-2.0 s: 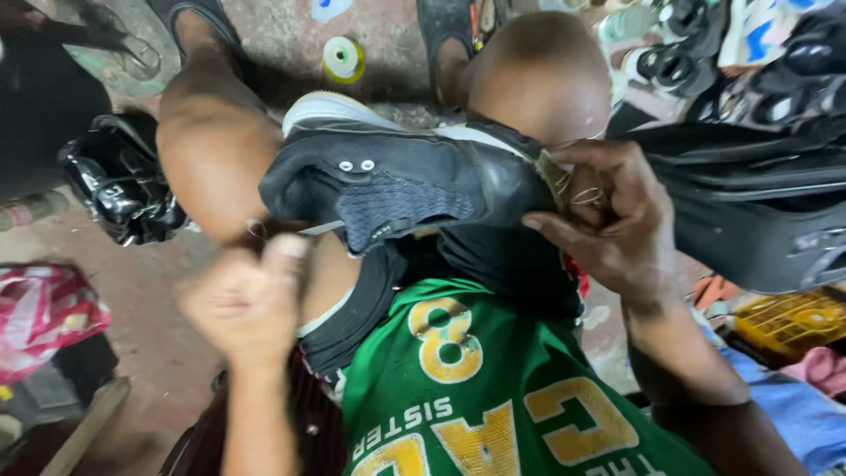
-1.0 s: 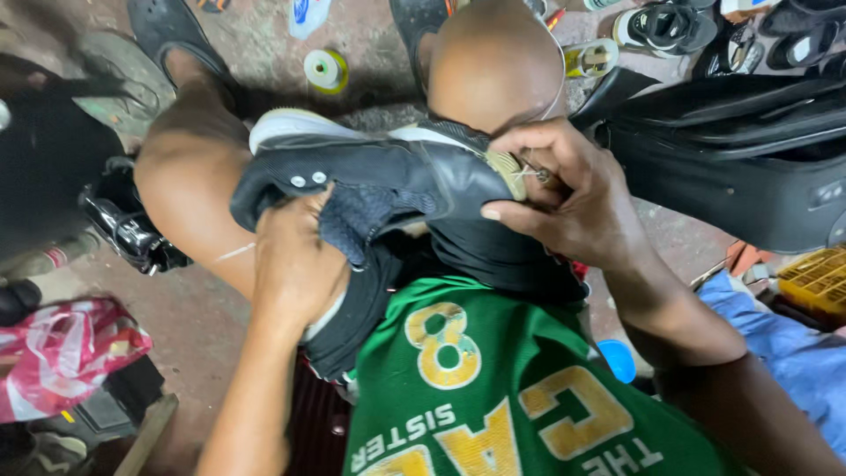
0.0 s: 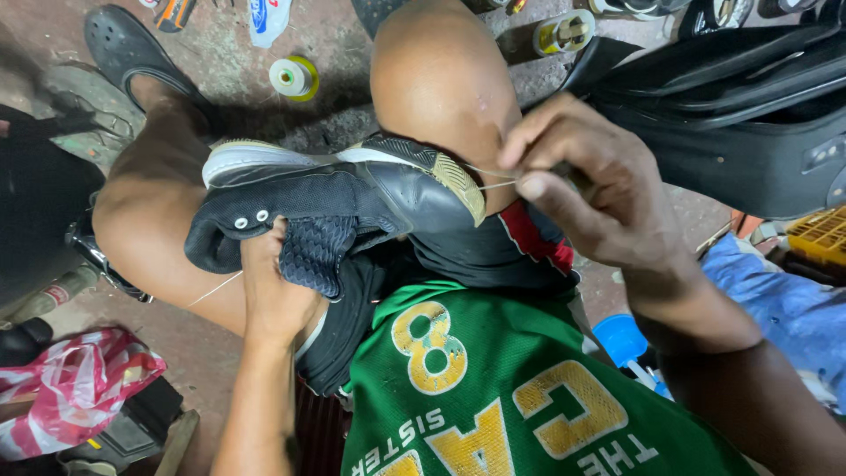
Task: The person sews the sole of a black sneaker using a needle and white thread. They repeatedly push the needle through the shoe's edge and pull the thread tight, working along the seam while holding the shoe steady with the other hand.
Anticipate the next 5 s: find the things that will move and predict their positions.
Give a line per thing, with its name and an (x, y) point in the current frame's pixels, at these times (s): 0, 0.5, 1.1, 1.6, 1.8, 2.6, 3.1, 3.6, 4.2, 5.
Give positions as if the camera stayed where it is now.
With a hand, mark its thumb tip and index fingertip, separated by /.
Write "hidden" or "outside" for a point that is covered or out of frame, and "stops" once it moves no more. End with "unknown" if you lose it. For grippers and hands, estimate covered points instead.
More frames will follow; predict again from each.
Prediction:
black sneaker with white sole: (333, 201) (324, 200) (322, 207) (334, 207) (335, 204) (326, 204) (318, 210) (319, 212) (298, 224) (315, 223)
wooden-handled stitching needle (awl): (562, 172) (444, 191) (432, 130) (597, 56) (570, 86) (469, 199) (464, 197) hidden hidden (480, 165)
white thread: (218, 288) (226, 290) (231, 297) (231, 290) (243, 287) (243, 287) (243, 287) (243, 287) (243, 287) (255, 282)
left hand: (320, 227)/(321, 202) (333, 229)/(327, 215) (313, 227)/(324, 226) (377, 238)/(369, 189) (410, 230)/(391, 193) (409, 227)/(392, 205) (405, 228)/(392, 211) (384, 252)/(378, 188) (378, 252)/(382, 188) (245, 329)/(218, 319)
right hand: (522, 184)/(533, 193) (408, 192)/(434, 198) (393, 140)/(426, 164) (599, 71)/(559, 86) (565, 182)/(530, 160) (521, 230)/(480, 192) (527, 232)/(478, 197) (517, 213)/(465, 180) (466, 194)/(444, 174) (482, 171)/(480, 169)

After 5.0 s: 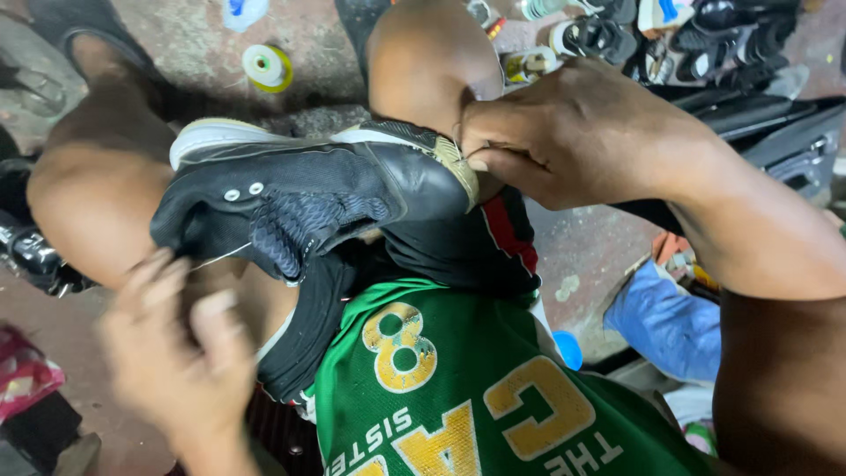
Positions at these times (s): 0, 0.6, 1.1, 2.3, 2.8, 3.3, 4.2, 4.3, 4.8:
wooden-handled stitching needle (awl): (486, 148) (481, 156) (512, 151) hidden hidden hidden hidden hidden (523, 144)
white thread: (218, 258) (247, 266) (275, 270) (169, 297) (157, 302) (151, 303) (164, 296) stops
left hand: (212, 303)/(179, 291) (214, 295)/(207, 301) (249, 303)/(231, 298) (332, 244)/(331, 207) (335, 243)/(346, 222) (343, 233)/(341, 183) (334, 228)/(336, 186) (331, 233)/(330, 195) (307, 224)/(304, 200)
right hand: (487, 155)/(486, 152) (483, 167)/(486, 153) (483, 168)/(476, 145) (497, 167)/(454, 141) (468, 186)/(452, 173) (470, 194)/(462, 186) (481, 183)/(484, 175) (486, 165)/(481, 152) (521, 167)/(579, 112)

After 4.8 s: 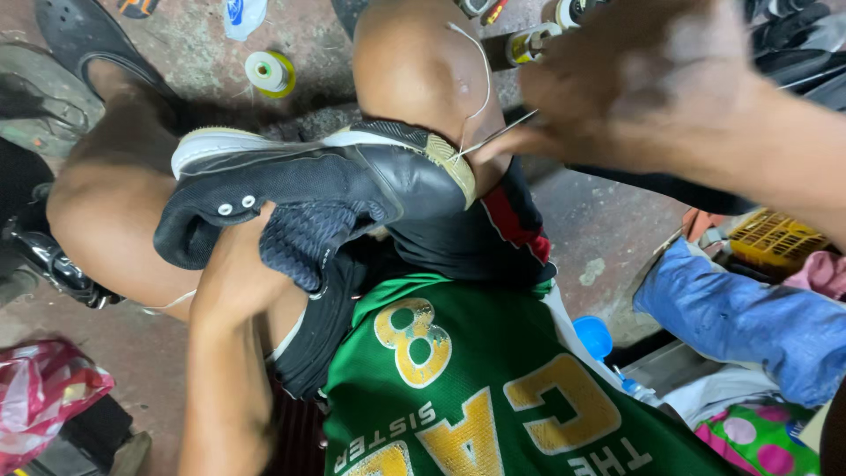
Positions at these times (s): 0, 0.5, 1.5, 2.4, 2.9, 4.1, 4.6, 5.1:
black sneaker with white sole: (313, 192) (322, 177) (326, 176) (334, 178) (338, 175) (321, 188) (311, 187) (307, 192)
wooden-handled stitching needle (awl): (516, 124) (547, 137) (539, 133) (553, 146) hidden (495, 163) (480, 162) (475, 162)
white thread: (172, 303) (206, 277) (239, 259) (253, 251) (250, 250) (183, 278) (152, 302) (173, 295)
left hand: (309, 225)/(305, 201) (441, 220)/(425, 189) (452, 148)/(447, 136) (487, 197)/(470, 79) (497, 197)/(444, 51) (299, 244)/(294, 239) (54, 346)/(48, 381) (288, 251)/(275, 214)
right hand: (516, 148)/(573, 84) (518, 174)/(591, 116) (509, 177)/(563, 119) (517, 170)/(522, 157) unknown

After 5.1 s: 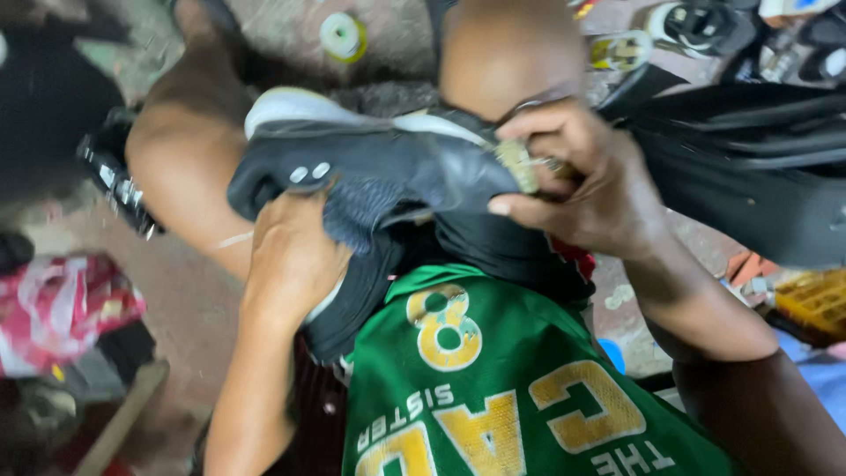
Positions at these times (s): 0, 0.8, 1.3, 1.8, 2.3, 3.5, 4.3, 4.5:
wooden-handled stitching needle (awl): (555, 165) (576, 149) (630, 144) (633, 162) (591, 179) (634, 170) (573, 199) (590, 199)
white thread: (235, 241) (247, 239) (253, 239) (270, 231) (274, 228) (276, 234) (262, 244) (264, 246)
left hand: (345, 219)/(338, 180) (355, 185)/(359, 170) (362, 182)/(349, 162) (373, 214)/(362, 188) (380, 216)/(375, 190) (373, 211)/(371, 183) (365, 194)/(365, 182) (360, 189)/(367, 181)
right hand: (498, 203)/(513, 133) (546, 225)/(553, 104) (572, 181)/(586, 162) (584, 181)/(590, 187) (565, 190)/(570, 187) (604, 190)/(603, 202) (520, 211)/(562, 197) (554, 204)/(573, 206)

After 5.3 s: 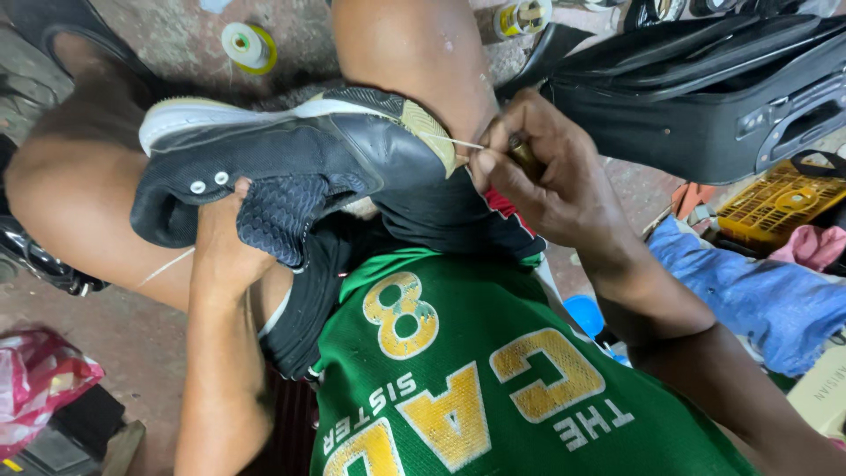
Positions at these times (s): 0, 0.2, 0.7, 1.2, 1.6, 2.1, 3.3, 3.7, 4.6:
black sneaker with white sole: (293, 163) (291, 164) (291, 165) (312, 220) (287, 203) (315, 223) (344, 225) (341, 223) (335, 229)
wooden-handled stitching needle (awl): (513, 153) (499, 162) (520, 109) (449, 192) (410, 167) (484, 172) (482, 251) (480, 245) hidden
white thread: (167, 267) (163, 267) (165, 254) (177, 272) (145, 257) (223, 276) stops
left hand: (262, 177)/(284, 164) (262, 178)/(283, 171) (294, 197)/(291, 185) (345, 260)/(338, 239) (317, 243)/(315, 217) (317, 273)/(312, 241) (404, 286)/(403, 252) (402, 280)/(398, 255) (397, 283)/(394, 261)
right hand: (483, 160)/(494, 157) (478, 177)/(478, 165) (496, 109)/(507, 144) (430, 221)/(452, 236) (378, 181)/(407, 196) (461, 165)/(469, 189) (525, 260)/(490, 241) (523, 271)/(490, 242) (524, 262)/(491, 237)

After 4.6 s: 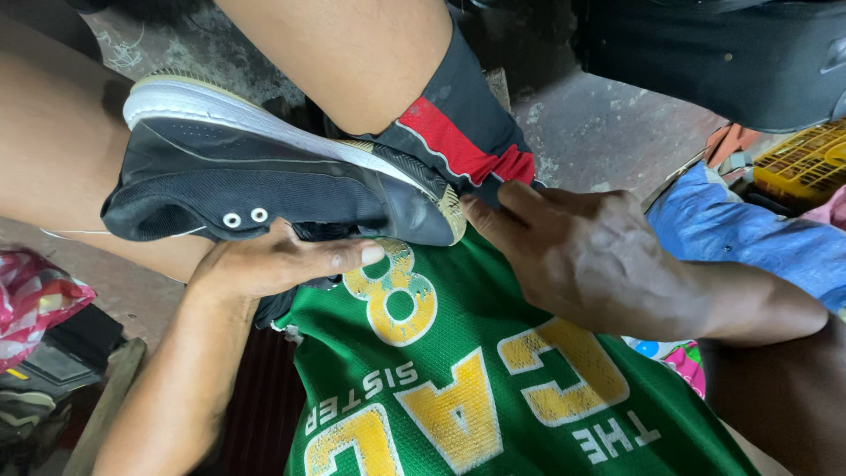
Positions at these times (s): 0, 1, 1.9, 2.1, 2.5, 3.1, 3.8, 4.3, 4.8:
black sneaker with white sole: (284, 178) (272, 173) (177, 192) (213, 177) (212, 182) (263, 185) (299, 189) (290, 195) (289, 186)
wooden-handled stitching needle (awl): hidden hidden hidden (452, 233) (452, 233) (468, 222) (457, 208) (446, 197) (445, 201)
white thread: (126, 235) (126, 235) (126, 235) (149, 260) (220, 257) (99, 280) (172, 267) (163, 272) (163, 271)
left hand: (358, 249)/(363, 217) (406, 226)/(397, 220) outside/(7, 346) (87, 324)/(55, 296) (179, 290)/(160, 290) (286, 239)/(276, 228) (325, 226)/(326, 211) (341, 235)/(345, 204) (348, 216)/(358, 182)
right hand: (512, 237)/(474, 203) (493, 242)/(463, 211) (360, 303)/(305, 246) (313, 293)/(232, 278) (336, 283)/(294, 269) (355, 324)/(352, 307) (499, 221)/(472, 177) (490, 219)/(475, 208) (484, 229)/(464, 205)

